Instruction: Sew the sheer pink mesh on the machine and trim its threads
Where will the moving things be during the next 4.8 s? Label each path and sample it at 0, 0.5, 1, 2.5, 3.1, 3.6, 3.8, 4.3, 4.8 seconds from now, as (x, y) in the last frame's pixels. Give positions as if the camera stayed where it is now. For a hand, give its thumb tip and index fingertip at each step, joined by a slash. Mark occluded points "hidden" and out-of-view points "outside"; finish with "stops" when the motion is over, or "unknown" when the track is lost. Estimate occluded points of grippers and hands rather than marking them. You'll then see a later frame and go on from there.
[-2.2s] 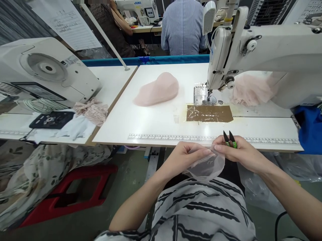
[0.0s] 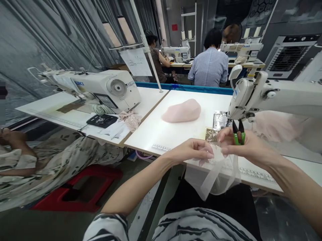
sheer pink mesh piece: (214, 173) (196, 124) (214, 152) (201, 162) (201, 170) (194, 175) (193, 176) (193, 177) (194, 181)
green-handled thread snips: (239, 134) (228, 129) (251, 160) (288, 159) stops
left hand: (216, 159)/(214, 160) (178, 118)/(179, 116) (192, 154)/(197, 147) (203, 149)/(202, 149) (203, 152)/(205, 154) (207, 157)/(209, 160) (207, 158)/(209, 161) (207, 160)/(209, 162) (207, 161)/(210, 163)
right hand: (221, 153)/(219, 143) (215, 129)/(213, 131) (248, 164)/(236, 153) (206, 146)/(204, 139) (210, 149)/(209, 151) (209, 157)/(210, 158) (212, 151)/(213, 156) (210, 160)/(210, 160) (211, 159)/(212, 160)

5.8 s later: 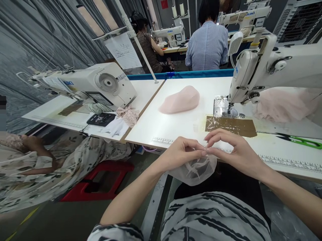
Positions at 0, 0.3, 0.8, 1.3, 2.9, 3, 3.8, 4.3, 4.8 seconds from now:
sheer pink mesh piece: (195, 169) (195, 169) (192, 171) (191, 169) (184, 166) (186, 168) (187, 172) (185, 171) (182, 175)
green-handled thread snips: (299, 141) (299, 141) (299, 141) (299, 141) hidden (238, 158) (215, 156) (220, 147) (211, 154)
left hand: (209, 153)/(209, 157) (210, 154)/(208, 157) (209, 151)/(208, 157) (210, 153)/(206, 158) (193, 152)/(198, 156) (196, 154)/(200, 160) (200, 157)/(205, 167) (198, 157)/(202, 148) (197, 159)/(204, 135)

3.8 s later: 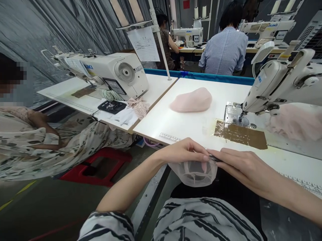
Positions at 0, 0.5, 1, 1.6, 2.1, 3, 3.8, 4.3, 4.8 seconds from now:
sheer pink mesh piece: (195, 173) (192, 171) (189, 175) (189, 167) (181, 153) (172, 154) (171, 158) stops
green-handled thread snips: (221, 161) (222, 151) (209, 155) (208, 145) (194, 135) (171, 124) (179, 127) (182, 132) (180, 129)
left hand: (211, 160)/(214, 171) (209, 159)/(212, 151) (207, 161)/(216, 138) (199, 152)/(205, 129) (177, 135)/(179, 139) (173, 132)/(178, 136) (181, 138)/(185, 141) stops
right hand: (220, 167)/(205, 154) (215, 156)/(206, 146) (209, 160)/(199, 161) (203, 148)/(206, 152) (196, 143)/(200, 147) (182, 133)/(180, 125) (191, 138)/(184, 128) (194, 142)/(186, 132) (192, 140)/(184, 131)

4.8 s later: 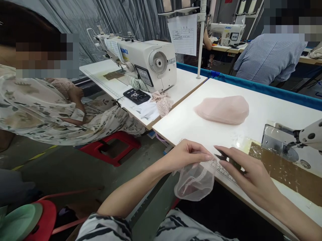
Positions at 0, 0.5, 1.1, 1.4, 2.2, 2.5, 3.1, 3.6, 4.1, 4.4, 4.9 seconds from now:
sheer pink mesh piece: (195, 181) (195, 180) (194, 179) (194, 178) (197, 177) (198, 178) (202, 177) (210, 171) (220, 162) (219, 161) (218, 166)
green-handled thread snips: (231, 161) (231, 162) (228, 165) (223, 163) (229, 155) (229, 148) (227, 144) (235, 143) (262, 137) (259, 136) (258, 138)
left hand: (213, 157)/(214, 161) (214, 162)/(213, 163) (211, 158)/(213, 161) (212, 159)/(213, 162) (213, 153)/(215, 159) (216, 156)/(215, 156) (216, 157)/(214, 161) (214, 152)/(209, 157) (213, 148)/(209, 141) (213, 147)/(215, 141) (216, 142)/(216, 142)
right hand: (223, 163)/(215, 148) (225, 159)/(215, 145) (224, 168)/(215, 151) (222, 165)/(211, 151) (215, 156)/(212, 145) (210, 153)/(212, 150) (216, 147)/(215, 153) (224, 140)/(223, 148) (240, 136)/(242, 140) stops

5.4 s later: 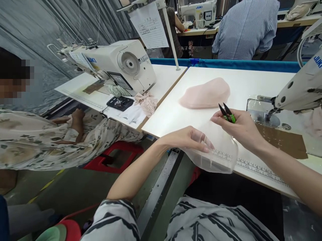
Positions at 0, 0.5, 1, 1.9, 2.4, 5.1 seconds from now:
sheer pink mesh piece: (212, 149) (212, 149) (212, 150) (204, 157) (201, 162) (190, 128)
green-handled thread snips: (228, 114) (227, 114) (229, 115) (225, 124) (225, 134) hidden
left hand: (209, 152)/(212, 149) (210, 156)/(208, 155) (210, 157)/(208, 156) (208, 149)/(205, 153) (207, 147)/(203, 150) (200, 123)/(199, 129)
right hand: (211, 118)/(215, 122) (212, 118)/(214, 121) (212, 118)/(215, 122) (209, 127)/(209, 126) (208, 136)/(207, 138) unknown

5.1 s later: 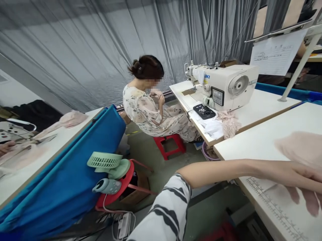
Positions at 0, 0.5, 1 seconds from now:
sheer pink mesh piece: (307, 197) (319, 202) outside

